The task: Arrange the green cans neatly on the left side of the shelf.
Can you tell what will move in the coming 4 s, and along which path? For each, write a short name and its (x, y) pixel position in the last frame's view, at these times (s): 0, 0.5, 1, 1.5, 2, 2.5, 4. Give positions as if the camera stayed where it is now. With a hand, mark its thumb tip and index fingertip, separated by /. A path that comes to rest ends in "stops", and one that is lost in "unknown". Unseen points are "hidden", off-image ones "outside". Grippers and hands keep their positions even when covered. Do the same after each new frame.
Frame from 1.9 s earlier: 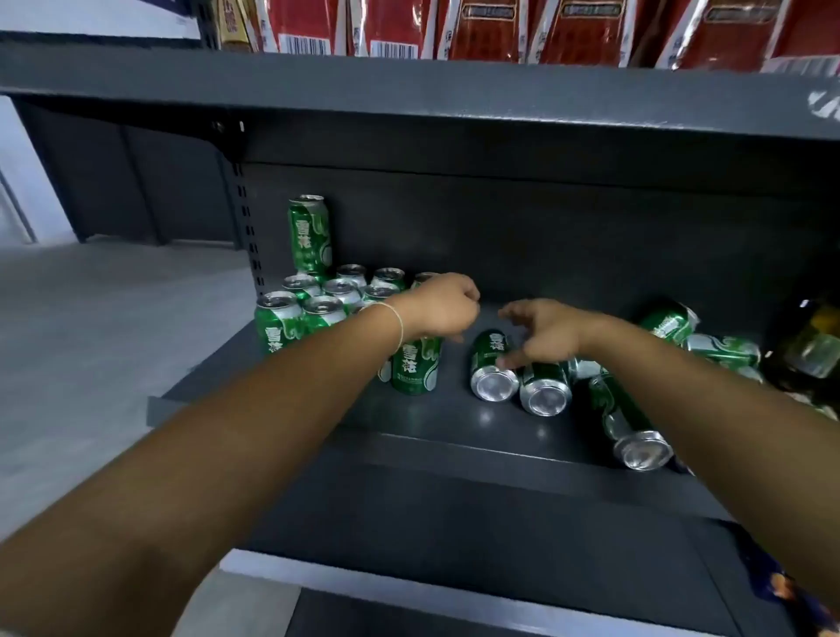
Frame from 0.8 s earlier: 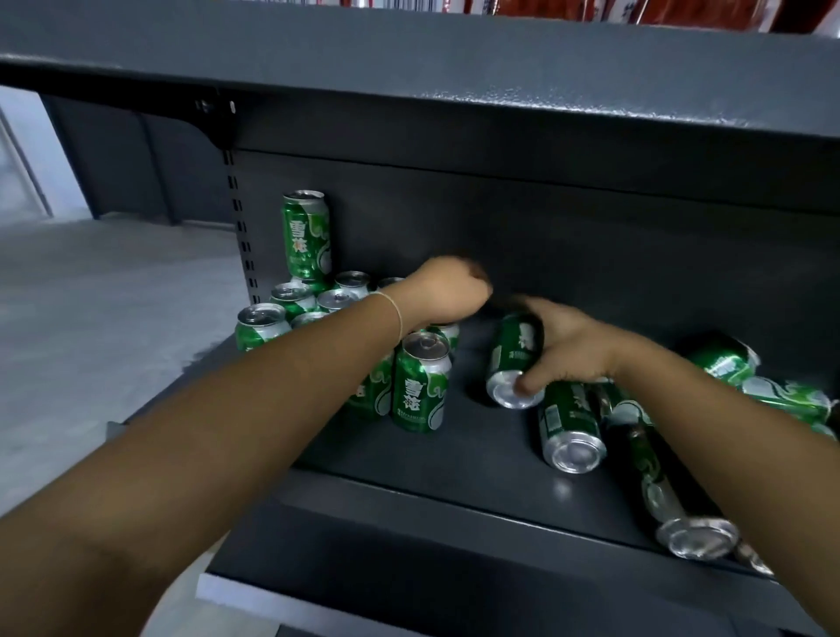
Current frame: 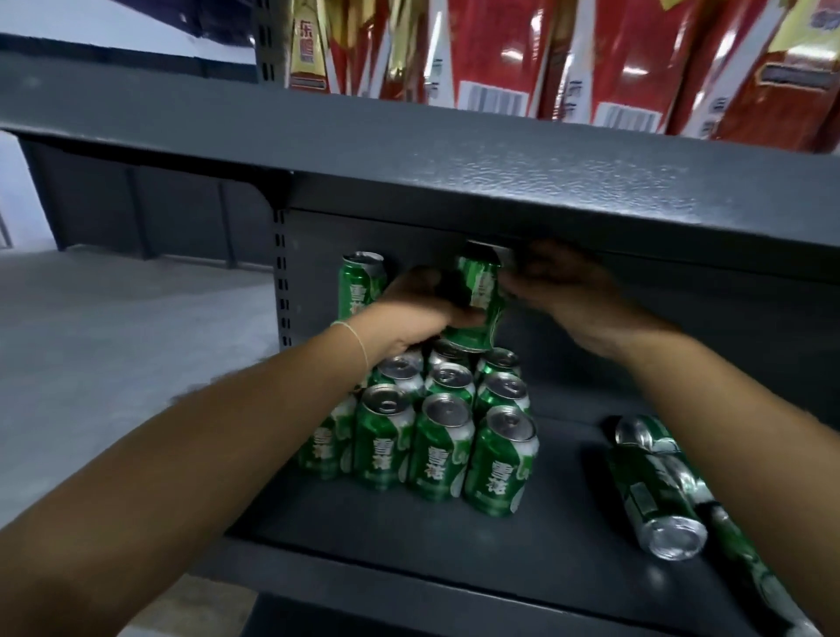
green beer can: (475, 297) (429, 288) (414, 302) stops
green beer can: (656, 503) (656, 503) (656, 503) (656, 503) (656, 503) (656, 503) (570, 324)
left hand: (487, 318)/(468, 301) (402, 317)/(401, 289) (353, 330)/(373, 341) (361, 343)/(376, 345) (443, 320)/(448, 320) (611, 394)/(612, 400) (575, 333)/(568, 319)
right hand: (497, 287)/(508, 251) (413, 285)/(425, 267) (396, 293)/(420, 278) (391, 293)/(424, 273) (492, 292)/(509, 278) (638, 413)/(636, 400) (611, 296)/(594, 255)

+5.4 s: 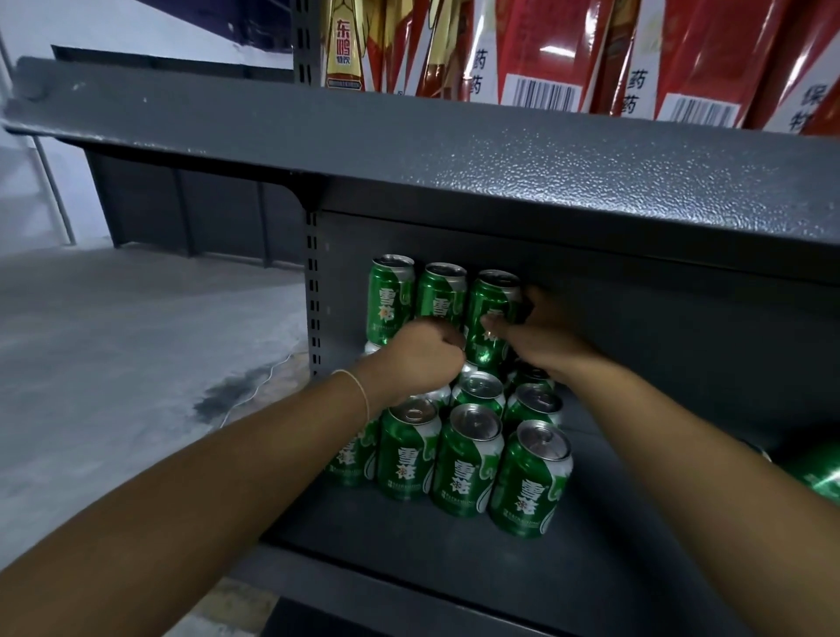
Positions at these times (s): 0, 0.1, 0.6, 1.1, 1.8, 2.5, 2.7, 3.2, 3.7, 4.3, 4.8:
green beer can: (744, 470) (744, 470) (744, 470) (744, 470) (733, 470) (731, 422) (731, 396) (652, 348) (598, 317) (554, 328) (549, 329)
left hand: (448, 363)/(467, 358) (447, 364)/(467, 360) (492, 357)/(498, 355) (666, 394)/(670, 391) (657, 436)/(669, 435) (654, 379)/(667, 390) (685, 362)/(680, 371) (628, 351)/(621, 327) (567, 345)/(558, 317) (494, 360)/(511, 353) (503, 365)/(524, 358)
right hand: (480, 311)/(512, 289) (480, 313)/(509, 289) (513, 318)/(542, 295) (721, 385)/(705, 361) (688, 464)/(715, 430) (691, 450)/(718, 340) (699, 436)/(733, 297) (684, 326)/(655, 322) (581, 315)/(593, 308) (538, 322)/(557, 306) (539, 321)/(565, 300)

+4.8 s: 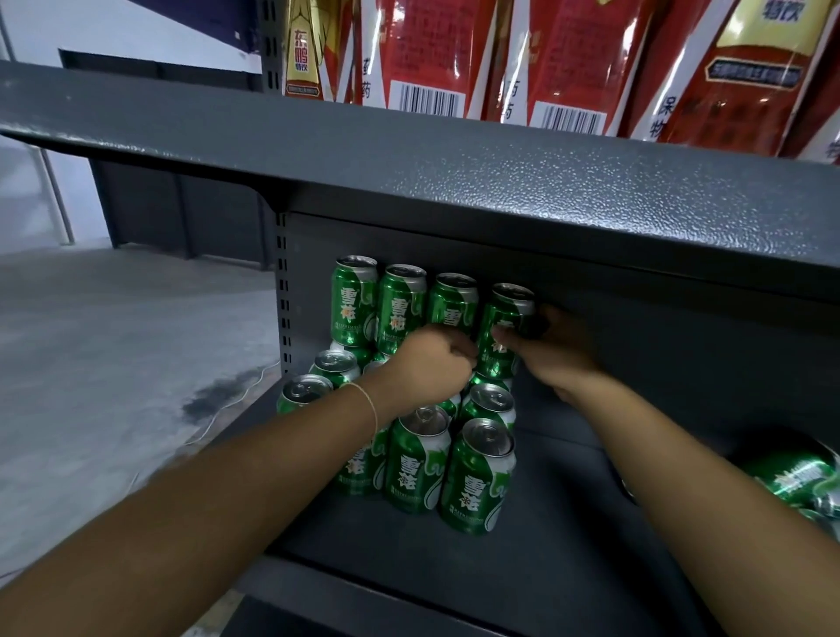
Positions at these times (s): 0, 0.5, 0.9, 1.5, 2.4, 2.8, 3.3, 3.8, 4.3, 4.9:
green beer can: (718, 517) (718, 517) (718, 517) (676, 480) (580, 329) (406, 307) (339, 312) stops
left hand: (454, 364)/(477, 359) (529, 374)/(543, 367) (630, 424)/(644, 419) (632, 449)/(637, 441) (598, 385)/(552, 371) (439, 369)/(423, 327) (295, 354)/(324, 331) (293, 344)/(317, 329) (297, 344)/(308, 326) (473, 363)/(499, 339)
right hand: (493, 323)/(523, 303) (599, 336)/(605, 334) (687, 442)/(690, 423) (687, 505)/(663, 449) (585, 321)/(594, 268) (382, 321)/(435, 277) (327, 312)/(378, 277) (310, 317)/(373, 284) (316, 315)/(373, 283) (541, 355)/(544, 351)

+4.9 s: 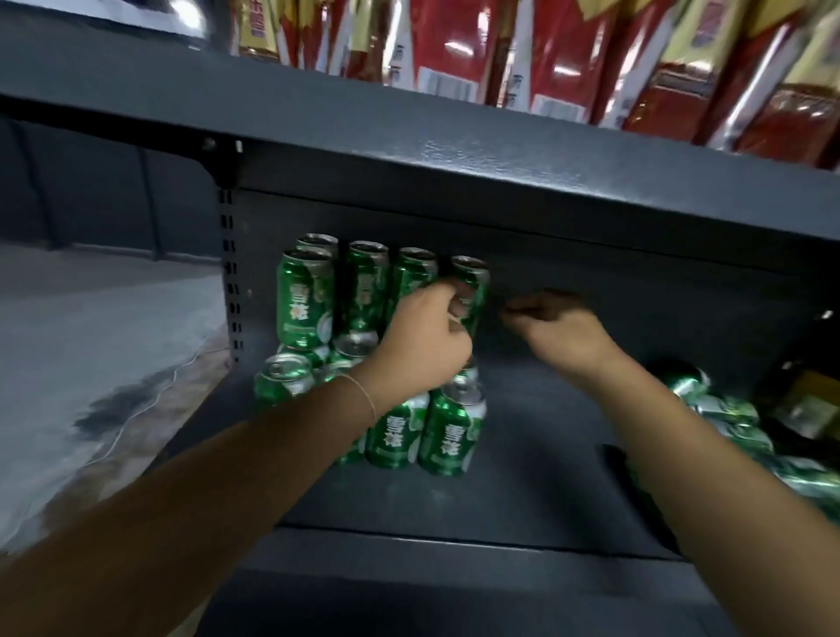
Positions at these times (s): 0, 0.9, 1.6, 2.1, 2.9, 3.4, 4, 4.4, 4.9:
green beer can: hidden (678, 503) (628, 365) (559, 316) (395, 288) (365, 293) (357, 306) stops
left hand: (451, 323)/(467, 302) (605, 433)/(604, 416) (646, 372)/(629, 382) (547, 318)/(554, 319) (403, 332)/(376, 293) (297, 341)/(309, 329) (278, 355)/(315, 342) (288, 357)/(325, 344) (445, 337)/(465, 310)
right hand: (500, 313)/(500, 311) (718, 550)/(625, 434) (644, 431)/(627, 285) (587, 290)/(554, 282) (386, 273)/(413, 237) (349, 294)/(386, 255) (346, 304)/(393, 260) (349, 302)/(389, 253) (508, 313)/(507, 296)

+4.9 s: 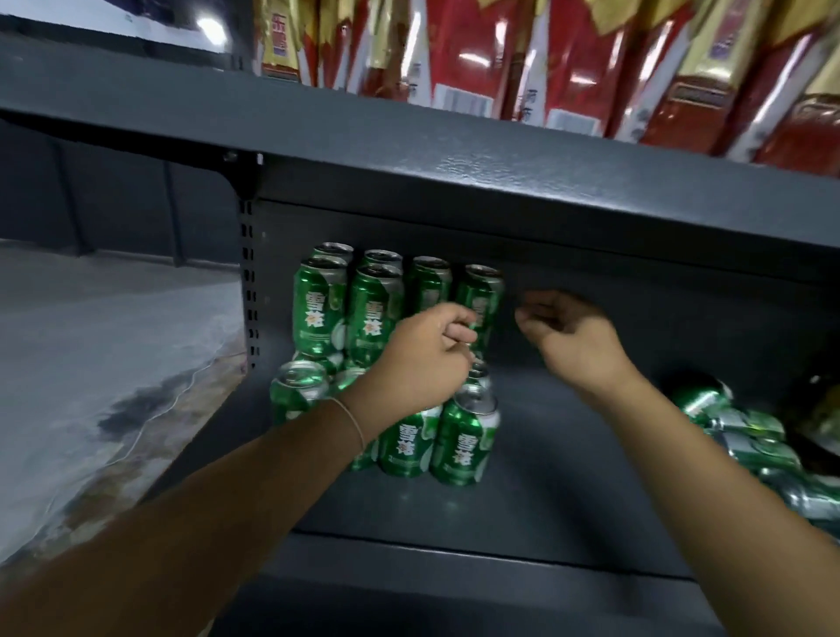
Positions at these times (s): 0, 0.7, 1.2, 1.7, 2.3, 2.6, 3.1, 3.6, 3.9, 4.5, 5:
green beer can: (733, 521) (733, 521) (737, 527) (655, 412) (532, 323) (465, 313) (434, 317) (427, 319) stops
left hand: (457, 346)/(478, 319) (667, 444)/(669, 425) (667, 478)/(670, 467) (698, 460)/(671, 430) (558, 375)/(530, 341) (481, 366)/(452, 331) (394, 366)/(399, 350) (381, 367)/(390, 364) (384, 365)/(398, 352) (506, 353)/(521, 327) (682, 401)/(684, 363)
right hand: (520, 322)/(519, 305) (722, 465)/(730, 448) (710, 490)/(716, 473) (696, 393)/(663, 372) (531, 323)/(538, 290) (452, 315)/(473, 283) (418, 310)/(462, 272) (418, 310)/(458, 277) (419, 314)/(459, 278) (544, 319)/(550, 296) (733, 372)/(734, 360)

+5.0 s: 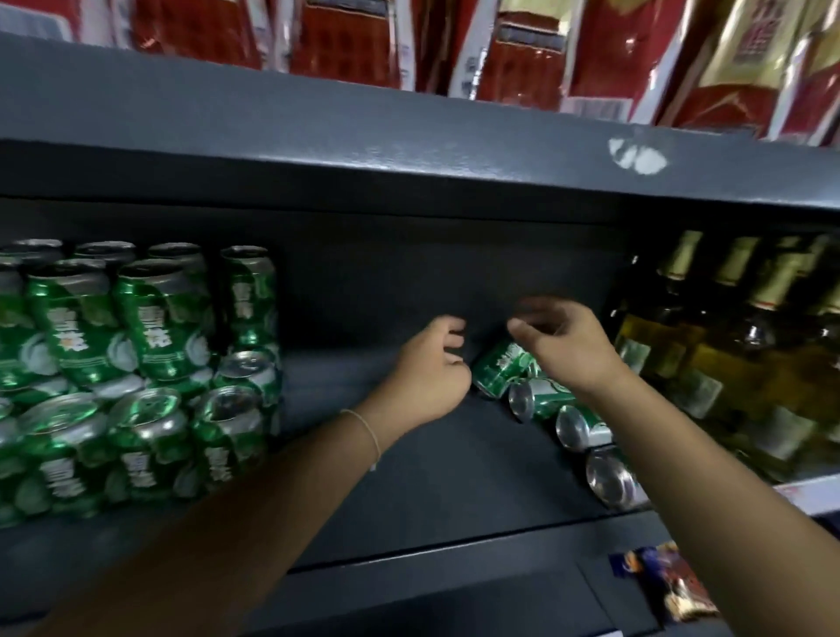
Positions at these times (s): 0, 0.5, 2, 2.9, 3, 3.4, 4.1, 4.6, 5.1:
green beer can: (503, 366) (504, 359) (293, 306) (241, 317) stops
green beer can: (619, 479) (619, 479) (619, 479) (619, 479) (619, 479) (619, 479) (619, 479) (619, 479) (678, 467)
left hand: (457, 362)/(463, 322) (476, 381)/(476, 339) (313, 357)/(282, 332) (204, 409)/(199, 433) (204, 408)/(194, 436) (204, 408)/(195, 435) (325, 376)/(326, 390) (541, 415)/(553, 410) (648, 484)/(592, 463)
right hand: (508, 323)/(514, 311) (510, 341)/(525, 333) (267, 321)/(288, 291) (225, 326)/(244, 295) (222, 327)/(243, 296) (217, 328)/(237, 297) (375, 326)/(393, 301) (599, 380)/(617, 358) (666, 451)/(662, 436)

